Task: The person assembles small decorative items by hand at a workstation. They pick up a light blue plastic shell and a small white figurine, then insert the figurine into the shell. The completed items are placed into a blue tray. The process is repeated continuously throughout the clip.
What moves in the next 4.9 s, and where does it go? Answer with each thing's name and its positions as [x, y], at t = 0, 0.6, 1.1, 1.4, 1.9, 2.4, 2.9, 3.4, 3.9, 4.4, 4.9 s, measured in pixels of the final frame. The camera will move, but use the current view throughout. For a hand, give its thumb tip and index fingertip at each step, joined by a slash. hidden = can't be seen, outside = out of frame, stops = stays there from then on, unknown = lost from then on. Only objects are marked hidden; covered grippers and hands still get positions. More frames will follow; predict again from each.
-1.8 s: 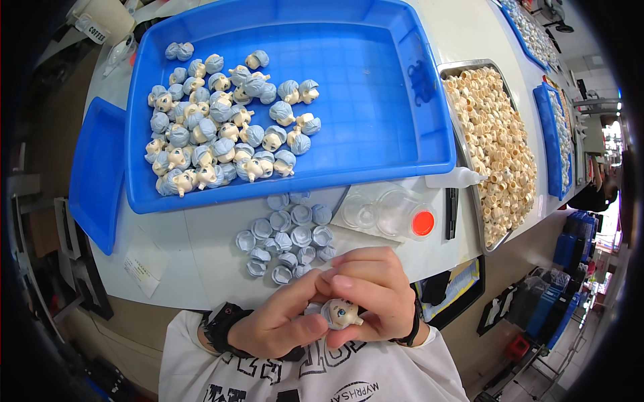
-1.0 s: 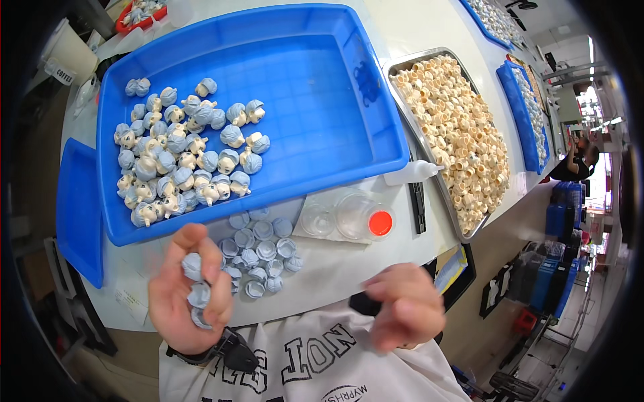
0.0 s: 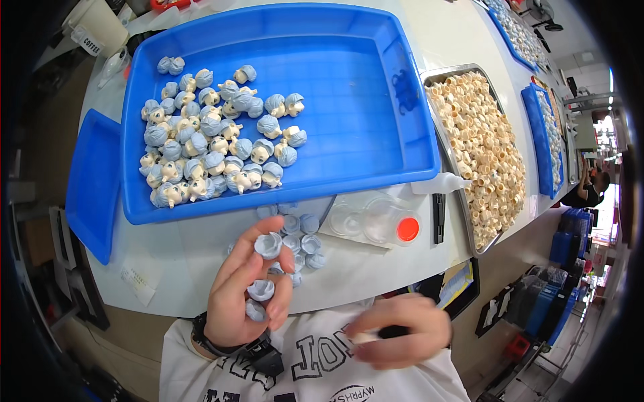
small white figurine head: [364, 338] [331, 317] [370, 284] [389, 265] [415, 238] [417, 238] [382, 289] [335, 308] [339, 313] [352, 319] [261, 262]
light blue plastic shell: [268, 245] [266, 278] [260, 281] [286, 280] [284, 292] [299, 295] [324, 300] [324, 297] [326, 311] [339, 319] hidden
light blue plastic shell: [261, 290] [258, 299] [267, 304] [279, 304] [277, 302] [274, 301] [289, 305] [287, 301] hidden hidden hidden
light blue plastic shell: [256, 311] [258, 314] [263, 315] [273, 318] hidden hidden hidden hidden hidden hidden hidden
left hand: [252, 249]/[274, 217] [240, 262]/[265, 256] [263, 288]/[290, 262] [279, 280]/[311, 269] [267, 288]/[303, 272] [285, 302]/[310, 274] [323, 313]/[332, 283] [320, 304]/[336, 281] [320, 302]/[330, 302] [332, 319]/[335, 320] [220, 259]/[299, 268]
right hand: [363, 355]/[357, 348] [338, 331]/[311, 329] [334, 329]/[317, 321] [417, 282]/[429, 259] [419, 248]/[421, 227] [420, 248]/[425, 231] [387, 295]/[394, 280] [340, 314]/[339, 293] [308, 316]/[322, 277] [319, 338]/[335, 292] [389, 382]/[403, 280]

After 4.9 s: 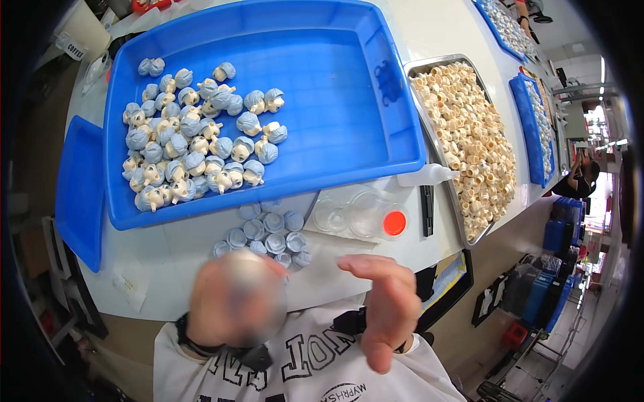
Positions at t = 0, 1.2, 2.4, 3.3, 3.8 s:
small white figurine head: [243, 263] [235, 119] stops
small white figurine head: hidden hidden [402, 227] [398, 265] [323, 305]
light blue plastic shell: hidden [283, 283] [276, 266] [296, 282] [309, 296]
left hand: [199, 264]/[280, 268] [276, 282]/[306, 251] [256, 258]/[293, 249] [276, 276]/[304, 262] [305, 299]/[316, 279]
right hand: [379, 379]/[384, 277] [413, 398]/outside [397, 238]/[408, 217] [379, 275]/[408, 259] [323, 318]/[325, 290]

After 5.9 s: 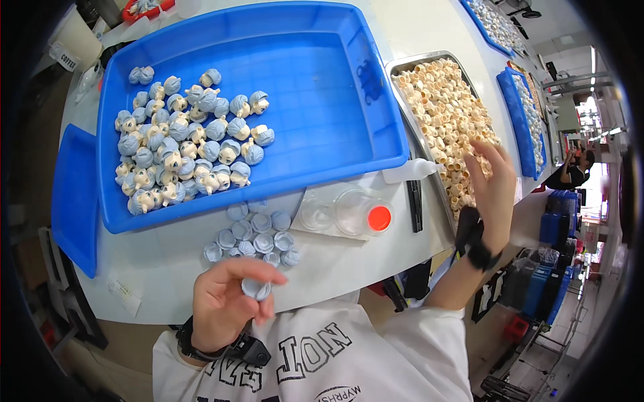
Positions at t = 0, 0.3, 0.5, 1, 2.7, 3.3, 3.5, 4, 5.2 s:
small white figurine head: hidden hidden [487, 152] [297, 327] [393, 228] [314, 300] [308, 302] [309, 292] [312, 295]
light blue plastic shell: [257, 287] [261, 273] [266, 282] hidden [295, 289] [304, 299] [300, 300] [303, 294] [311, 300]
left hand: [251, 297]/[264, 274] [244, 282]/[259, 247] [258, 296]/[271, 264] [285, 339]/[308, 299] [284, 308]/[290, 271] [297, 315]/[303, 273] [290, 311]/[299, 271] [282, 298]/[291, 280] [294, 299]/[287, 265]
right hand: [476, 161]/[478, 150] [457, 141]/[461, 137] [474, 146]/[482, 143] [307, 333]/[306, 321] [392, 238]/[404, 224] [321, 307]/[317, 291] [312, 320]/[310, 282] [299, 302]/[305, 268] [305, 309]/[312, 277]

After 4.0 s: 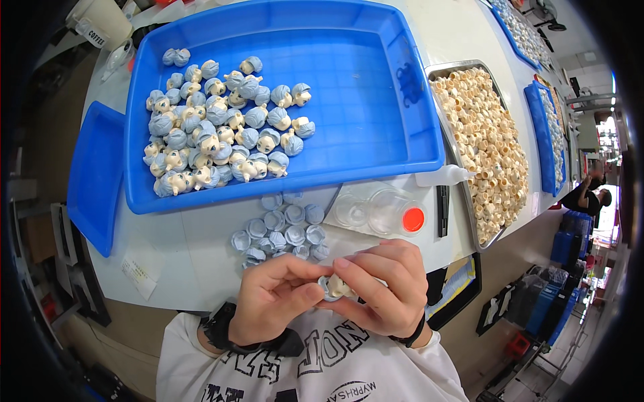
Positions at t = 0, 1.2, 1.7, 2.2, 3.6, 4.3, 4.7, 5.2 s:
small white figurine head: [340, 286] [342, 290] [332, 299] hidden hidden hidden hidden hidden
light blue plastic shell: [328, 288] [335, 295] [323, 304] [216, 111] stops
handful of light blue plastic shells: [258, 241] [258, 241] [258, 241] [258, 241] [236, 259] [241, 259] [237, 274] [240, 281]
left hand: [312, 291]/[321, 274] [324, 292]/[318, 258] [302, 301]/[333, 284] [277, 332]/[240, 252] [278, 276]/[235, 233] [265, 276]/[247, 244] [252, 275]/[248, 258] [251, 274]/[242, 256]
right hand: [328, 296]/[341, 262] [332, 304]/[344, 272] [322, 317]/[331, 267] [333, 278]/[328, 244] [255, 273]/[242, 228] [308, 294]/[301, 262] [304, 277]/[299, 260] [274, 302]/[252, 285]

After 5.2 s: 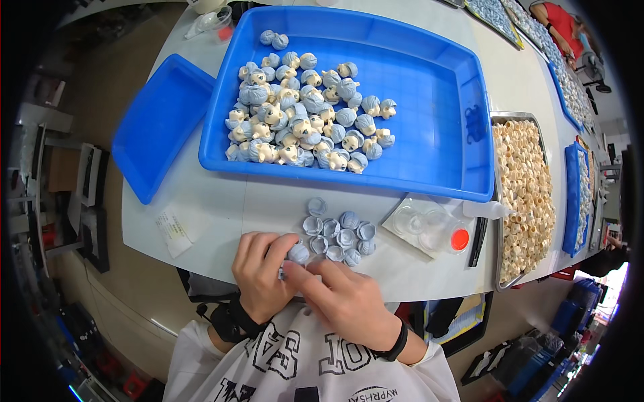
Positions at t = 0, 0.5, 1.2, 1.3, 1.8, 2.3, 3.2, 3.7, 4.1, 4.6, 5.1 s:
handful of light blue plastic shells: [293, 259] [263, 269] [297, 283] [317, 283] [336, 273] [340, 278] [345, 262] [340, 260] [344, 258] [349, 255] [353, 260]
light blue plastic shell: hidden hidden [286, 283] [306, 287] [342, 280] [331, 284] [340, 272] [334, 265] [339, 265] [350, 261] [363, 273]
small white figurine head: hidden hidden hidden hidden [466, 314] [355, 294] [463, 247] [461, 248] [461, 250] [466, 255] [383, 289]
left hand: [296, 258]/[295, 239] [272, 266]/[264, 257] [279, 291]/[278, 265] [304, 295]/[298, 271] [340, 299]/[357, 271] [340, 305]/[349, 277] [338, 283]/[354, 253] [326, 274]/[351, 248] [331, 278]/[355, 248] [335, 257]/[361, 241] [357, 270]/[372, 258]
right hand: [312, 290]/[299, 268] [312, 289]/[312, 268] [522, 226]/[526, 211] [523, 224]/[526, 214] [461, 322]/[473, 306] [362, 303]/[351, 290] [462, 259]/[469, 238] [464, 260]/[468, 239] [462, 263]/[468, 243] [462, 269]/[475, 252] [383, 300]/[394, 275]

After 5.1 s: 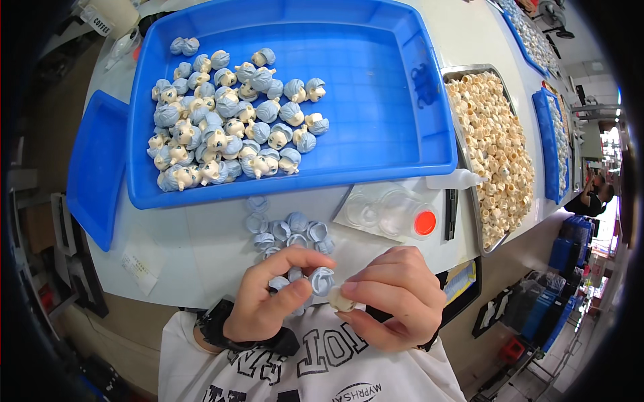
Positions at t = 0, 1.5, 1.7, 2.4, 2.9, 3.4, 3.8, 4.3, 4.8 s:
handful of light blue plastic shells: [292, 285] [245, 284] [211, 252] [274, 274] [278, 288] [287, 293] [294, 288] [317, 289] [322, 295]
light blue plastic shell: [322, 281] [241, 254] [202, 154] [188, 156] stops
small white figurine head: [343, 298] [240, 235] [212, 167] [192, 161] stops
small white figurine head: hidden hidden hidden [526, 184] [439, 232] [430, 230] [444, 240] [358, 326] [355, 326]
left hand: [309, 285]/[327, 263] [210, 254]/[272, 248] [179, 203]/[237, 194] [275, 275]/[303, 249] [275, 291]/[306, 278] [302, 314]/[315, 284] [306, 300]/[314, 288] [312, 270]/[333, 283] [322, 277]/[333, 293]
right hand: [348, 307]/[349, 286] [419, 332]/[442, 311] [537, 239]/[536, 234] [519, 190]/[529, 186] [429, 241]/[449, 225] [423, 240]/[441, 226] [425, 247]/[455, 232] [353, 356]/[357, 310] [349, 349]/[349, 308]

